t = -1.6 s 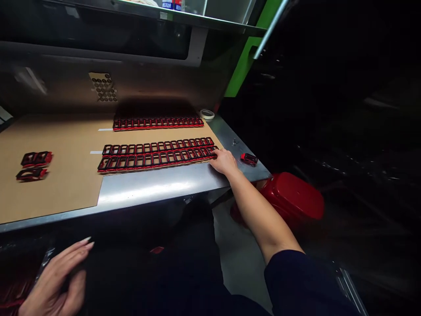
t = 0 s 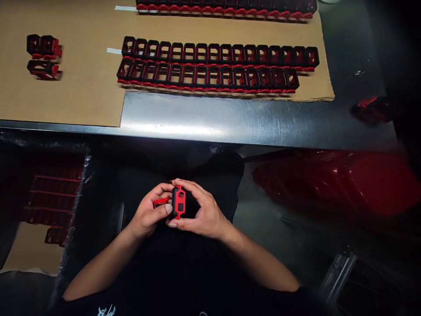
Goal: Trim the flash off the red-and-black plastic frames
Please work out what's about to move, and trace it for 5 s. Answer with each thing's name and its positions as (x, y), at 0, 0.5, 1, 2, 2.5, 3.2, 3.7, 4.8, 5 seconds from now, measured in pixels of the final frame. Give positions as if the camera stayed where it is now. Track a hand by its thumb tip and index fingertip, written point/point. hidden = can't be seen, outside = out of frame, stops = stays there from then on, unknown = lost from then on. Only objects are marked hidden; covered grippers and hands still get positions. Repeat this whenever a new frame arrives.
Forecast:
red-and-black plastic frame: (179, 202) (183, 205) (183, 205) (181, 196) (182, 202) (186, 203) (193, 209) (174, 208) (175, 212)
red-and-black plastic frame: (160, 203) (165, 210) (165, 211) (166, 205) (168, 208) (175, 217) (175, 222) (163, 208) (163, 212)
left hand: (172, 205)/(176, 191) (180, 220)/(180, 189) (178, 219)/(178, 189) (184, 216)/(175, 181) (187, 214)/(179, 184) (182, 208)/(174, 206) (193, 222)/(176, 203) (181, 230)/(169, 184) (182, 227)/(169, 191)
right hand: (169, 226)/(173, 181) (174, 222)/(177, 181) (200, 200)/(189, 196) (184, 216)/(180, 211) (187, 214)/(182, 211) (188, 212)/(184, 201) (194, 215)/(191, 202) (181, 209)/(178, 204) (180, 208)/(178, 210)

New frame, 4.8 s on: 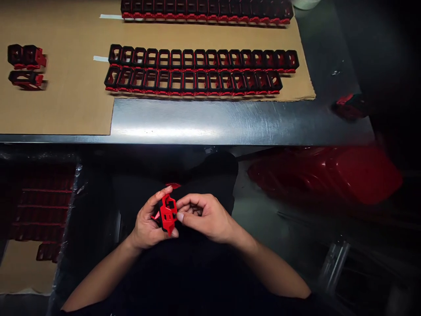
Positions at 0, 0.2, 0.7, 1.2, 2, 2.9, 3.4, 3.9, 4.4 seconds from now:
red-and-black plastic frame: (169, 214) (171, 219) (174, 224) (176, 224) (167, 219) (171, 215) (168, 211) (168, 208) (150, 204)
red-and-black plastic frame: (158, 216) (158, 219) (160, 228) (163, 230) (155, 225) (159, 220) (157, 215) (148, 213) (139, 210)
left hand: (178, 236)/(163, 191) (179, 233)/(163, 198) (180, 230)/(166, 213) (180, 228)/(169, 213) (180, 236)/(156, 200) (181, 233)/(162, 195) (178, 235)/(161, 190) (175, 230)/(159, 189) (161, 225)/(139, 190)
right hand: (177, 215)/(174, 210) (176, 214)/(173, 216) (177, 217)/(175, 220) (177, 219)/(177, 221) (183, 203)/(176, 200) (176, 209)/(178, 214) (189, 189)/(190, 200) (175, 209)/(174, 220) (177, 204)/(176, 205)

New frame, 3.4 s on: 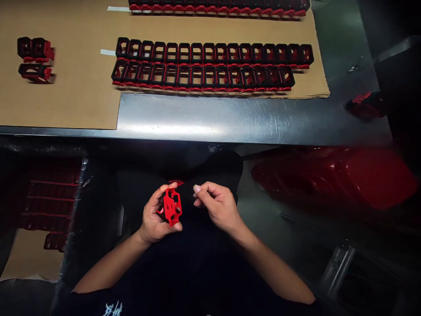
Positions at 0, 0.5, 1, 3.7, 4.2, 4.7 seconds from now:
red-and-black plastic frame: (172, 207) (172, 203) (154, 199) hidden hidden (41, 242)
red-and-black plastic frame: (161, 211) (152, 208) (143, 205) hidden hidden hidden
left hand: (181, 231)/(165, 186) (178, 226)/(164, 184) (164, 220)/(143, 185) unknown
right hand: (194, 186)/(194, 197) (179, 205)/(178, 216) (181, 200)/(180, 201) (178, 185)/(180, 187) (181, 181)/(182, 185) (170, 210)/(171, 171)

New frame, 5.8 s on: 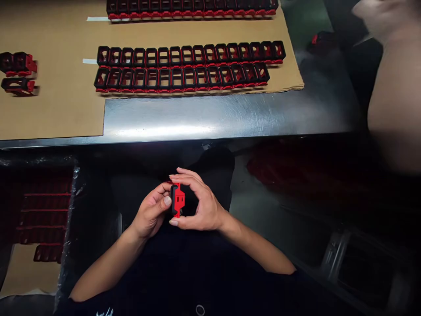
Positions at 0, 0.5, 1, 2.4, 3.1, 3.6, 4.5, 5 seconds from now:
red-and-black plastic frame: (177, 200) (177, 197) (173, 194) (170, 196) (169, 195) (171, 199) (175, 204) (171, 199)
left hand: (172, 197)/(176, 192) (172, 208)/(178, 190) (171, 202)/(171, 181) (177, 212)/(164, 179) (176, 211)/(164, 180) (177, 213)/(152, 180) (179, 213)/(152, 192) (178, 215)/(157, 178)
right hand: (169, 223)/(171, 182) (169, 220)/(172, 179) (186, 188)/(179, 184) (171, 210)/(169, 214) (173, 212)/(169, 209) (179, 199)/(174, 190) (180, 202)/(174, 193) (178, 192)/(173, 197)

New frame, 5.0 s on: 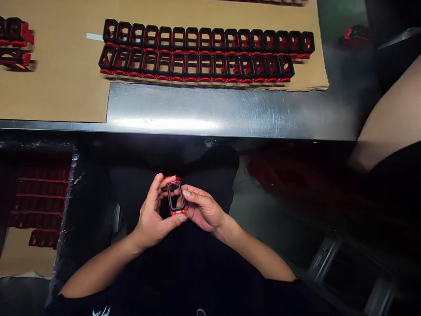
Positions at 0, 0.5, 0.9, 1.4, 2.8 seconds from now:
red-and-black plastic frame: (176, 197) (177, 203) (176, 204) (172, 210) (167, 198)
left hand: (182, 213)/(162, 174) (181, 216)/(164, 178) (177, 226)/(177, 187) (181, 220)/(163, 205) (177, 217)/(156, 180)
right hand: (183, 190)/(177, 194) (185, 201)/(176, 198) (182, 207)/(174, 209) (178, 204)/(172, 203) (174, 207)/(169, 207)

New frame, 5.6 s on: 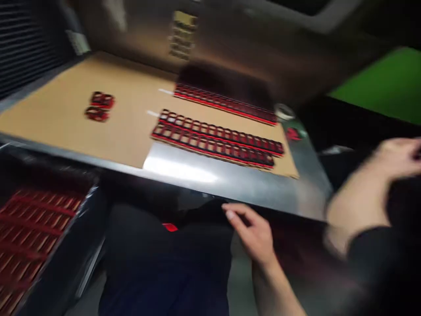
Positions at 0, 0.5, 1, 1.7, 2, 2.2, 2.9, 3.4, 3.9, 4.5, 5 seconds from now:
red-and-black plastic frame: (269, 161) (279, 164) (202, 224) (200, 258) (201, 260) (199, 260) (191, 253) (186, 251) (190, 254) (193, 253) (200, 262)
red-and-black plastic frame: (261, 159) (271, 160) (243, 190) (180, 257) (181, 257) (181, 257) (168, 253) (173, 259) (178, 263) (179, 264) (184, 271)
right hand: (226, 211)/(223, 208) (277, 173)/(275, 167) (195, 259)/(194, 239) (185, 286)/(194, 229) (184, 284)/(199, 232) (189, 293)/(203, 231) (203, 250)/(200, 267) (192, 272)/(189, 265) (193, 272)/(189, 270) (190, 273)/(192, 244) (200, 271)/(194, 249)

